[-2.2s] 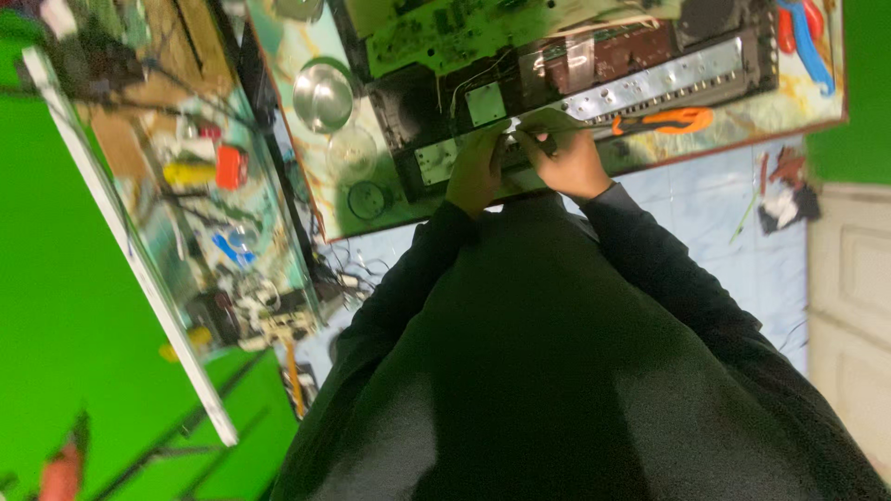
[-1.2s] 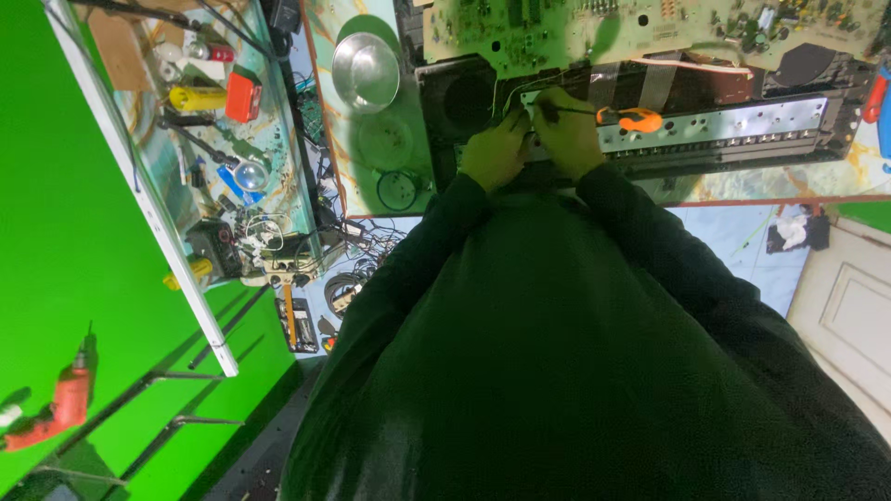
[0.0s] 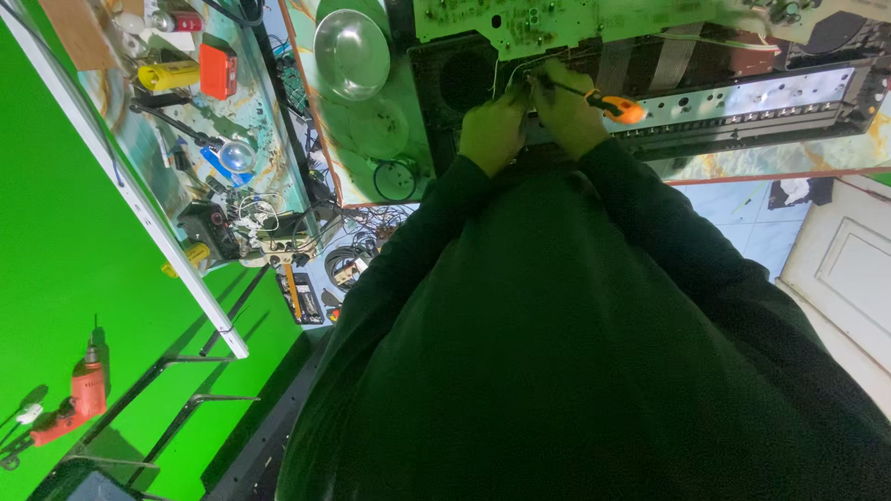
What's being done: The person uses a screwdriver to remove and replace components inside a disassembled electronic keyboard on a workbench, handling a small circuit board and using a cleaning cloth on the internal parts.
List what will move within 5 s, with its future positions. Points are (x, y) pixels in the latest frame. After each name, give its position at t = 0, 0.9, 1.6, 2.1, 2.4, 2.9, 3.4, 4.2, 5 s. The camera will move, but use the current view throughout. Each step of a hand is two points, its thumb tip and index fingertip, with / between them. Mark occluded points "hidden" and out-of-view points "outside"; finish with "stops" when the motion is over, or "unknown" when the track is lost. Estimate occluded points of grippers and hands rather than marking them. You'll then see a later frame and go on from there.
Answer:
orange and black screwdriver: (599, 100) (560, 108) (569, 105) (572, 86) (580, 79) (595, 62) (583, 60) (566, 85) (569, 87)
left hand: (518, 128)/(524, 96) (539, 133)/(536, 107) (561, 117)/(558, 89) (561, 92)/(569, 58) (569, 89)/(581, 56) (585, 78)/(584, 47) (574, 73)/(573, 58) (565, 90)/(554, 68) (560, 93)/(558, 78)
right hand: (533, 83)/(537, 77) (528, 125)/(528, 107) (533, 110)/(531, 94) (581, 107)/(594, 67) (587, 81)/(595, 55) (605, 70)/(606, 45) (598, 70)/(601, 41) (591, 91)/(583, 55) (595, 95)/(586, 64)

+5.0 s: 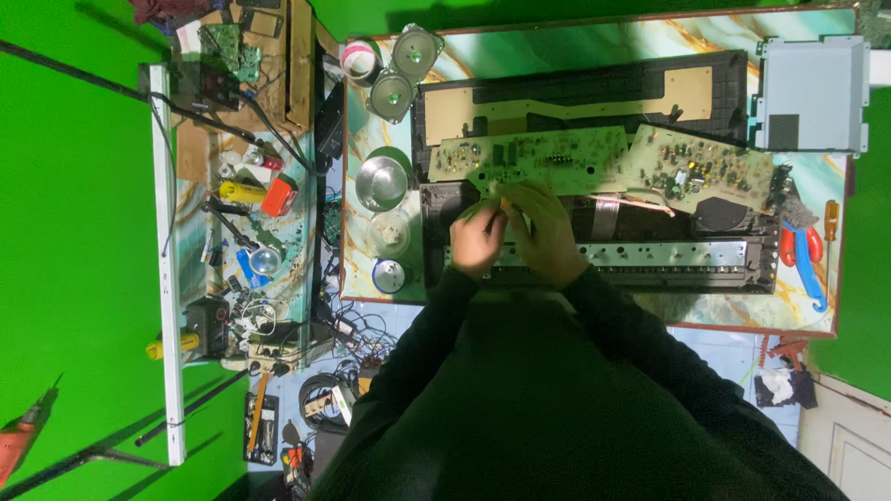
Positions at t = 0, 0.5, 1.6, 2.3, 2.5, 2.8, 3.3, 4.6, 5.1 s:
orange and black screwdriver: (501, 207) (505, 210) (500, 213) (496, 208) (498, 216) (502, 211) (500, 207) (501, 222) (496, 227)
right hand: (510, 210)/(504, 190) (511, 209)/(513, 193) (505, 216)/(500, 197) (506, 212)/(502, 199) (500, 222)/(502, 202) (505, 217)/(506, 198) (504, 206)/(504, 195) (505, 227)/(509, 210) (503, 227)/(505, 211)

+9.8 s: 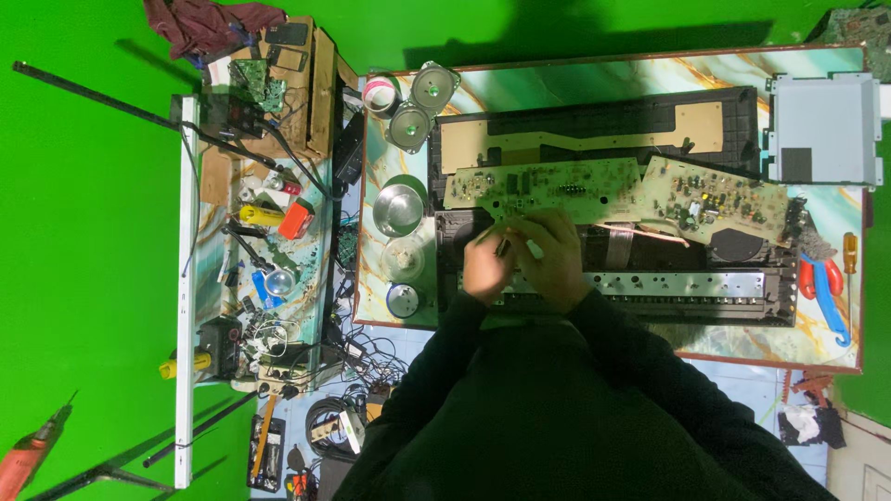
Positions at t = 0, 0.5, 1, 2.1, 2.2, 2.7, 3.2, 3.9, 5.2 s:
orange and black screwdriver: (507, 237) (509, 232) (515, 226) (513, 226) (511, 227) (505, 220) (493, 228) (493, 231) (479, 248)
left hand: (512, 243)/(515, 229) (516, 243)/(514, 227) (517, 239)/(520, 226) (519, 239)/(520, 226) (518, 238)/(516, 221) (513, 239)/(517, 232) (511, 241)/(511, 236) (512, 240)/(512, 238) (492, 286)/(496, 279)
right hand: (514, 235)/(513, 219) (517, 232)/(515, 217) (518, 229)/(518, 212) (519, 227)/(517, 211) (522, 230)/(514, 211) (534, 230)/(532, 207) (520, 255)/(527, 246) (520, 249)/(525, 245) (513, 281)/(515, 272)

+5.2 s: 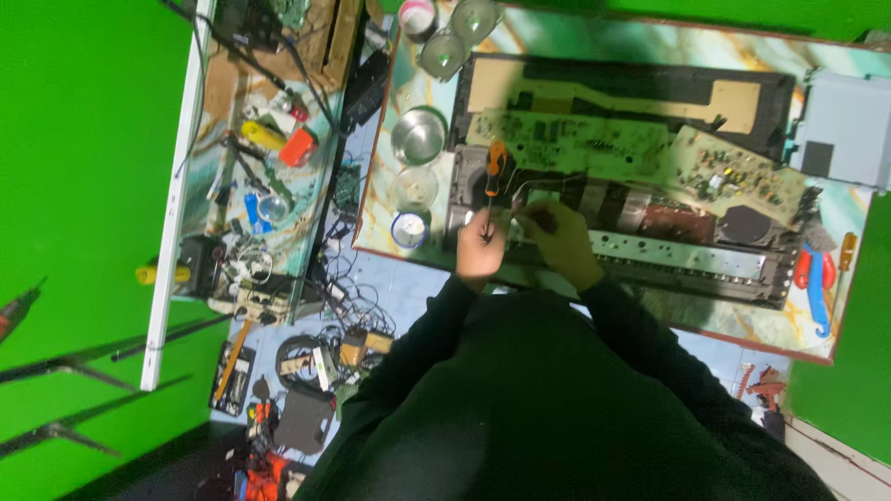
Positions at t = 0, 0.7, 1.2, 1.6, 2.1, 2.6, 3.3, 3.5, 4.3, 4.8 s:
orange and black screwdriver: (493, 185) (342, 248) (303, 244) (310, 202) (332, 164) (330, 164) (313, 159) (312, 158) (312, 159) (340, 172)
left hand: (499, 225)/(504, 219) (360, 287)/(366, 281) (325, 280)/(339, 272) (324, 242)/(335, 238) (314, 188)/(326, 196) (331, 164)/(333, 174) (323, 156)/(320, 165) (323, 157)/(316, 165) (323, 160)/(314, 166) (352, 175)/(341, 182)
right hand: (522, 221)/(524, 213) (370, 293)/(371, 285) (328, 282)/(333, 274) (327, 242)/(330, 237) (330, 203)/(334, 196) (337, 186)/(342, 181) (343, 184)/(356, 178) (349, 188)/(359, 178) (346, 199)/(363, 181) (358, 201)/(361, 190)

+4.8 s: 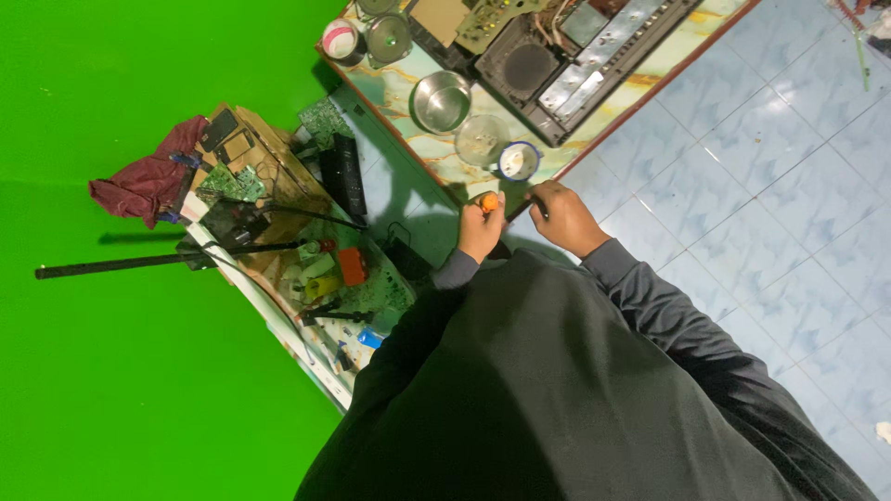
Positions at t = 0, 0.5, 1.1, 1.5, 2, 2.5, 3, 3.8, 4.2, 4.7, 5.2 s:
orange and black screwdriver: (489, 206) (672, 192) (769, 168) (767, 128) (755, 53) outside (662, 37) (666, 25) (675, 24) (669, 17) (662, 24)
left hand: (502, 197)/(496, 214) (632, 191)/(635, 178) (674, 162)/(694, 138) (654, 132)/(669, 105) (636, 70)/(635, 50) (625, 60)/(606, 36) (623, 66)/(603, 52) (621, 60)/(611, 58) (618, 58)/(608, 54) (622, 50)/(610, 47) (620, 54)/(609, 45)
right hand: (535, 207)/(529, 195) (639, 196)/(648, 195) (713, 163)/(716, 156) (707, 127)/(710, 119) (676, 56)/(673, 47) (637, 16)/(631, 12) (616, 47)/(610, 40) stops

